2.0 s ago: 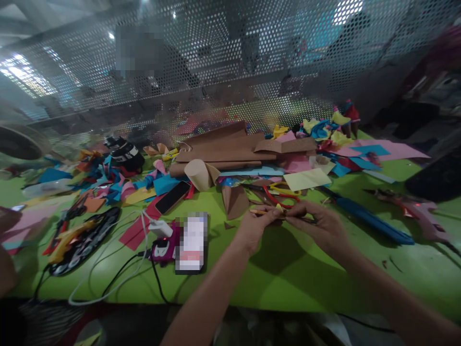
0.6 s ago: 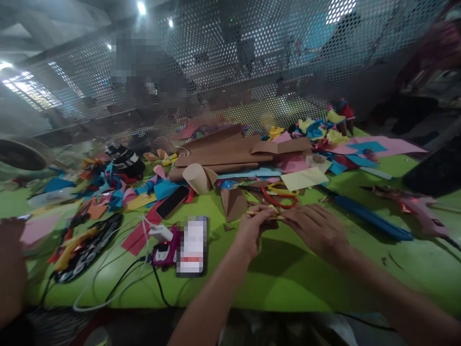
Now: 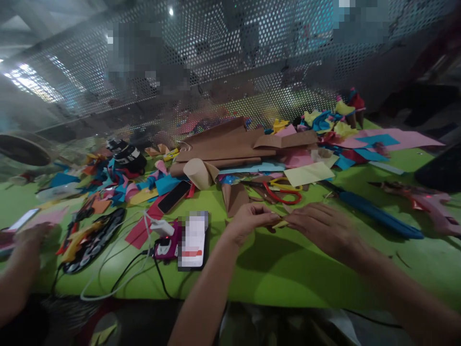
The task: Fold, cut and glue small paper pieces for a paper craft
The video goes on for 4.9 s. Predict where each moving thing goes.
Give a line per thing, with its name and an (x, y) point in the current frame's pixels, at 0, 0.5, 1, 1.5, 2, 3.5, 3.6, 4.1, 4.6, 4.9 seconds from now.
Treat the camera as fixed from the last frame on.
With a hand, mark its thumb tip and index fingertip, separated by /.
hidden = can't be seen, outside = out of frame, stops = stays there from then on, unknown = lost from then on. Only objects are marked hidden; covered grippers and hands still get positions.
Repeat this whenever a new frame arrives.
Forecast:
small yellow paper piece: (281, 224) (281, 217) stops
thin wooden stick: (287, 222) hidden hidden hidden hidden hidden hidden hidden (291, 215) (294, 216)
right hand: (292, 223)/(282, 223) (291, 219)/(284, 219) (290, 218)/(283, 222) (289, 214)/(284, 217) (287, 213)/(284, 217) (287, 212)/(283, 216) (286, 213)/(283, 218) (287, 213)/(287, 222) (287, 216)/(282, 214) (287, 217)/(283, 218)

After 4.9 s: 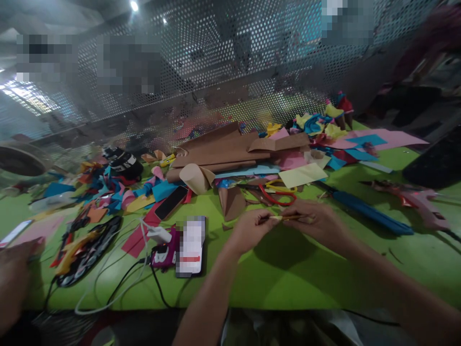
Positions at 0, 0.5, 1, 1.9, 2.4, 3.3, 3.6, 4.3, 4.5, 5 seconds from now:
right hand: (283, 218)/(280, 220) (283, 220)/(278, 219) (282, 217)/(282, 221) (281, 219)/(284, 225) (281, 219)/(288, 226) (282, 215)/(288, 225) (282, 222)/(284, 225) (282, 218)/(290, 225) stops

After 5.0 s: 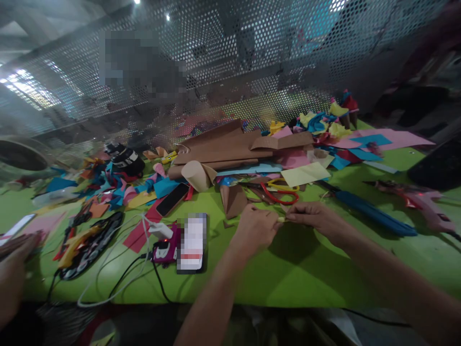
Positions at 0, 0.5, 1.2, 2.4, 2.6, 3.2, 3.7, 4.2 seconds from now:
small yellow paper piece: (282, 219) (282, 219) (282, 219) (268, 210) (269, 209) (263, 204) (270, 204) (272, 203)
thin wooden stick: (288, 219) (288, 219) (289, 218) (278, 219) (283, 217) (279, 215) (273, 209) (272, 206)
left hand: (281, 223)/(274, 226) (280, 223)/(274, 225) (280, 222)/(274, 225) (263, 205)/(263, 214) (264, 204)/(264, 211) (269, 206)/(260, 209) (276, 212)/(267, 209) (274, 210)/(270, 204)
right hand: (283, 216)/(293, 224) (284, 215)/(293, 225) (283, 215)/(293, 224) (283, 217)/(279, 216) (283, 220)/(279, 216) (289, 218)/(284, 215) (287, 212)/(281, 210) (286, 211)/(282, 208)

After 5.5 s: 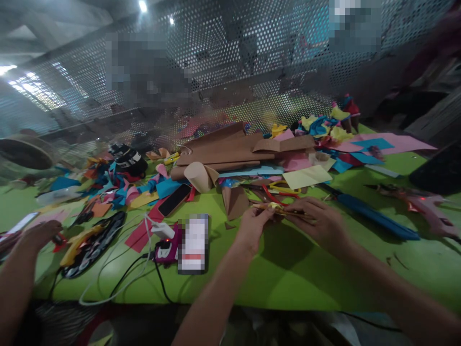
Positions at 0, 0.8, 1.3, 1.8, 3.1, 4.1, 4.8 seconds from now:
thin wooden stick: (269, 208) (271, 210) (271, 212) (263, 207) (266, 208) (260, 205) (260, 207)
left hand: (280, 207)/(274, 209) (283, 210)/(277, 211) (293, 218)/(282, 213) (281, 209)/(272, 208) (287, 210)/(276, 210) (278, 204)/(270, 207) (282, 205)/(273, 210)

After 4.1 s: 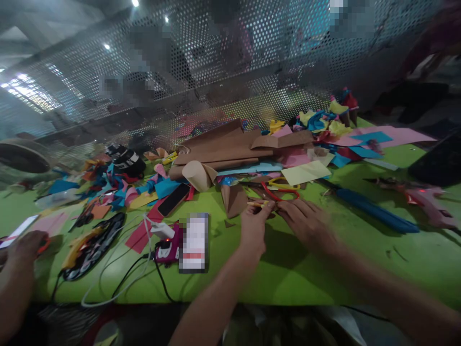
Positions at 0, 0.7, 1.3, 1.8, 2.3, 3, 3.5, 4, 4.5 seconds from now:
small yellow paper piece: (264, 204) (264, 205) (271, 208) (273, 208) (272, 209) (274, 212) (280, 212) (266, 198) (285, 213)
thin wooden stick: (259, 203) (259, 205) (266, 206) (268, 206) (268, 205) (271, 209) (270, 206) (300, 182) (307, 190)
left hand: (277, 201)/(269, 205) (281, 202)/(272, 207) (286, 204)/(278, 209) (284, 204)/(280, 210) (280, 204)/(278, 210) (289, 212)/(283, 218) (286, 207)/(280, 210) (270, 199)/(265, 199) (283, 218)/(291, 209)
right hand: (280, 211)/(275, 208) (279, 211)/(276, 212) (281, 211)/(281, 216) (284, 211)/(280, 217) (281, 213)/(279, 221) (286, 222)/(278, 228) (285, 215)/(283, 218) (306, 187)/(306, 187) (289, 207)/(292, 210)

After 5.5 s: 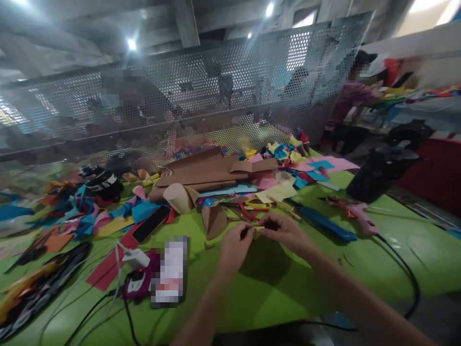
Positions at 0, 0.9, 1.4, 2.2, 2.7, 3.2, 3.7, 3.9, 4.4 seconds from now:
small yellow paper piece: (258, 230) (245, 234) stops
thin wooden stick: hidden (296, 203) (292, 205) (284, 208) (281, 206) (282, 207) (267, 211) (270, 211) (266, 209)
brown paper cone: (212, 220) (212, 220) (212, 220) (210, 219) (215, 214) (306, 282) (299, 284) (302, 280) (253, 223)
right hand: (257, 230)/(259, 230) (308, 195)/(313, 196) (303, 201)/(313, 203) (296, 205)/(303, 210) (293, 209)/(292, 210) (257, 227)/(259, 225) (268, 214)/(270, 216) (270, 215)/(272, 216) (270, 214)/(273, 211)

